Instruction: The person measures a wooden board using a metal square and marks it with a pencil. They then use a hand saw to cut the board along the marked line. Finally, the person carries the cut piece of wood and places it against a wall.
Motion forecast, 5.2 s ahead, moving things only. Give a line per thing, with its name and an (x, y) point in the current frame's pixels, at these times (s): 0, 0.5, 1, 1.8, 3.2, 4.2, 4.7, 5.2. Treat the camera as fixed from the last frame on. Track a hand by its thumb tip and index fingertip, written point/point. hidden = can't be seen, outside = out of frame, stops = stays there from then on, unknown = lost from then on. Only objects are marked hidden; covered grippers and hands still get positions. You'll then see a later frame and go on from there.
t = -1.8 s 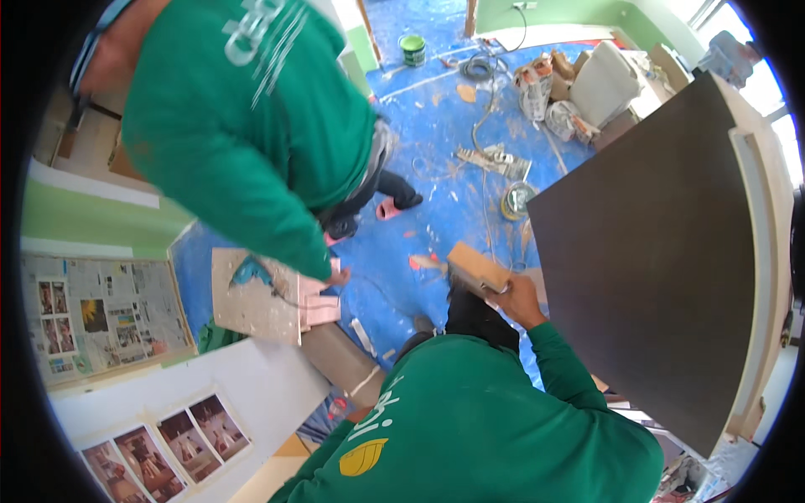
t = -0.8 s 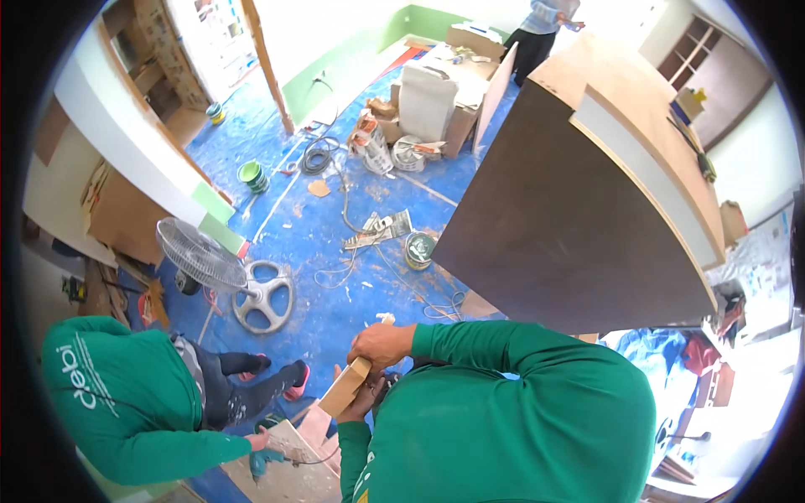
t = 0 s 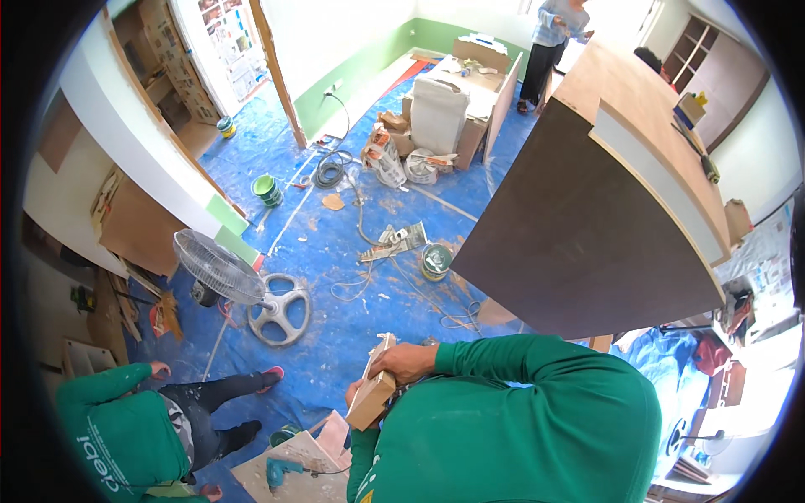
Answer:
wooden board: (374, 387) (380, 382) (378, 372) (251, 368) (149, 379) (130, 390) (127, 356) (99, 340)
left hand: (375, 383)/(370, 376) (371, 374)/(378, 373) (365, 378)/(372, 369) (296, 382)/(284, 376) (155, 377)/(170, 364) (145, 377)/(150, 380) (144, 364)/(150, 358) unknown
right hand: (394, 381)/(371, 377) (398, 375)/(378, 370) (394, 338)/(392, 358) (320, 353)/(313, 340) (94, 332)/(101, 343) (94, 326)/(89, 334) (108, 315)/(105, 307) (98, 312)/(96, 305)

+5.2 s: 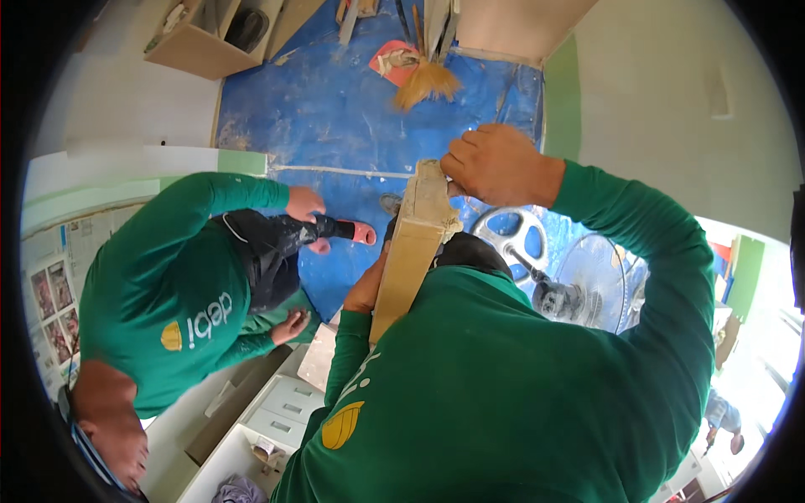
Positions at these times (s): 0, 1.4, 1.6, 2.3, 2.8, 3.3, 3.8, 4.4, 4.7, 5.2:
wooden board: (410, 258) (293, 72) (268, 51) outside outside outside outside outside outside outside
right hand: (457, 193)/(465, 171) (371, 20)/(391, 24) (414, 64)/(424, 62) outside outside outside outside outside stops

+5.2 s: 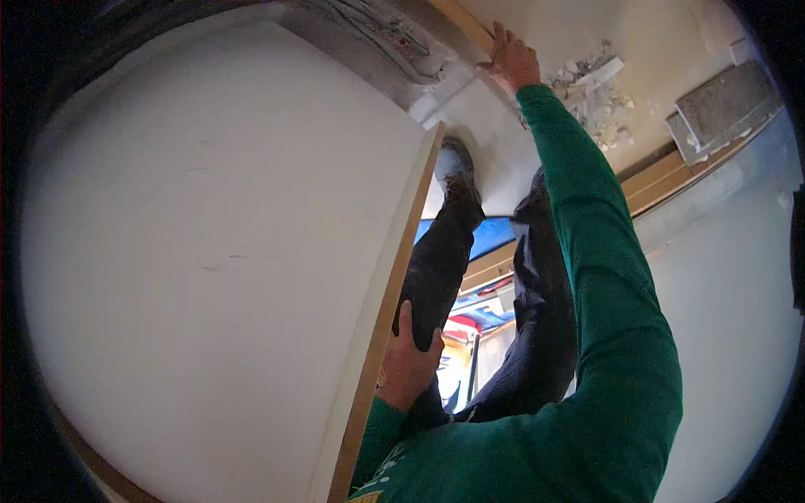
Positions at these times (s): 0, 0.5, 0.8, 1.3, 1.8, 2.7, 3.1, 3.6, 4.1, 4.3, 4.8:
wooden board: (453, 15) (456, 2) outside stops
left hand: (437, 331)/(403, 297) (433, 328)/(404, 296) (438, 329)/(412, 299) (445, 320)/(418, 289) (458, 314)/(431, 286) (459, 311)/(433, 294) (459, 313)/(433, 294) (457, 310)/(429, 292) stops
right hand: (489, 57)/(500, 29) (507, 74)/(521, 57) (523, 159)/(548, 131) (521, 347)/(553, 327) (523, 339)/(548, 321) (533, 327)/(554, 312) (536, 326)/(556, 311) (537, 326)/(557, 311) (536, 323)/(555, 308) stops

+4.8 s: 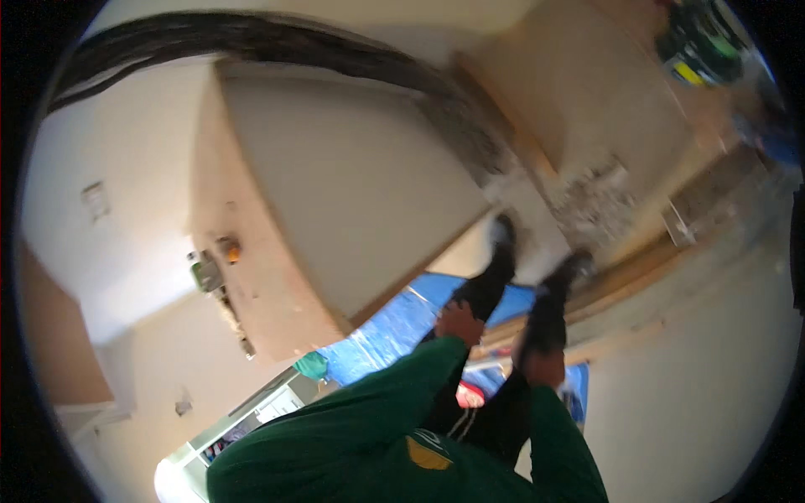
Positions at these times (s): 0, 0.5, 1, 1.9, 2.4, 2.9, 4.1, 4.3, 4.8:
left hand: (479, 320)/(462, 304) (479, 319)/(462, 303) (479, 320)/(461, 303) (469, 310)/(454, 291) (464, 296)/(452, 276) (466, 302)/(454, 283) (478, 316)/(460, 300) stops

